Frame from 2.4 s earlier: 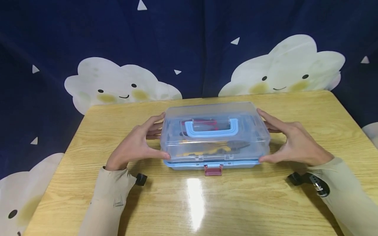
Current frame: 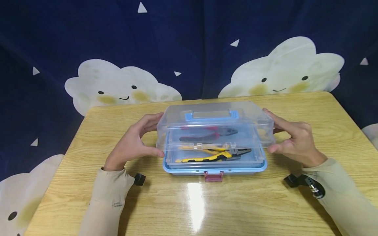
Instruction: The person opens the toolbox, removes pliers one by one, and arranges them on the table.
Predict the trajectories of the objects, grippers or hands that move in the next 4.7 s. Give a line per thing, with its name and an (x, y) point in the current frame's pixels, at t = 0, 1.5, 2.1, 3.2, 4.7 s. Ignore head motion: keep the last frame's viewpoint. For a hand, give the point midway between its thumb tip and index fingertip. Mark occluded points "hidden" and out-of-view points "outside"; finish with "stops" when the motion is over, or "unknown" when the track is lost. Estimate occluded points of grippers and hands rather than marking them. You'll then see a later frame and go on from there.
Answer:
blue toolbox with clear lid: (215, 139) (214, 137) (214, 136) (214, 129) (213, 127)
left hand: (166, 134) (164, 120) (164, 115) (167, 91) (169, 97)
right hand: (268, 132) (268, 122) (267, 116) (264, 90) (254, 79)

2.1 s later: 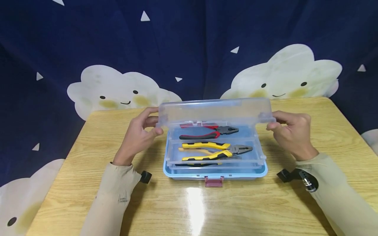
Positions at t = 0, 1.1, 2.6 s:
blue toolbox with clear lid: (215, 141) (215, 133) (214, 131)
left hand: (165, 119) (168, 96) (170, 101)
right hand: (267, 120) (264, 95) (254, 84)

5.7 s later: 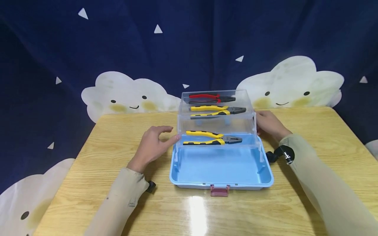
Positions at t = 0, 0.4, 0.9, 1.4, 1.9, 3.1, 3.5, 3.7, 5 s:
left hand: (178, 132) (180, 146) (179, 151) (179, 149) stops
right hand: (251, 117) (255, 117) (259, 115) (268, 113) (270, 111) (266, 111) (261, 110) (252, 109) (215, 135)

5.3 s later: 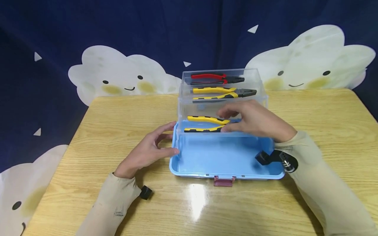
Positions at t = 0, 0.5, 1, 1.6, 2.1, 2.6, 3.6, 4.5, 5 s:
yellow and black pliers: (219, 125) (218, 124) (219, 124) (220, 124) (220, 124) (220, 124) (221, 121) (224, 115) (236, 117)
right hand: (221, 124) (221, 123) (219, 124) (221, 124) (219, 125) (219, 124) (220, 122) (225, 116) (237, 119)

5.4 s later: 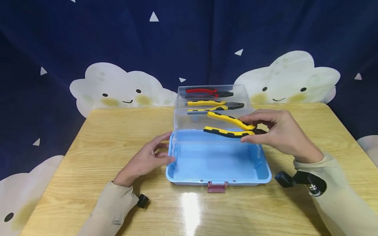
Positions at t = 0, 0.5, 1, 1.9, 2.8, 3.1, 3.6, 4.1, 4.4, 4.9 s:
yellow and black pliers: (240, 128) (255, 128) (267, 120) (286, 111) (285, 117) (283, 119) (280, 123) stops
right hand: (240, 129) (258, 130) (271, 122) (286, 114) (285, 120) (282, 122) (280, 125) stops

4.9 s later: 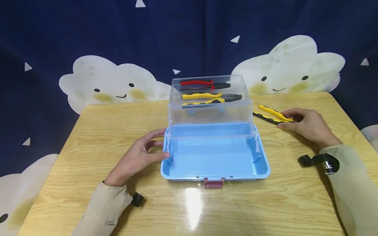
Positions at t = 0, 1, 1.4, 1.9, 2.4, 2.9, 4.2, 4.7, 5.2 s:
yellow and black pliers: (281, 118) (281, 118) (281, 118) (264, 121) stops
right hand: (280, 120) (280, 119) (281, 118) (280, 111) (266, 99) (241, 91) (218, 99) (216, 100) unknown

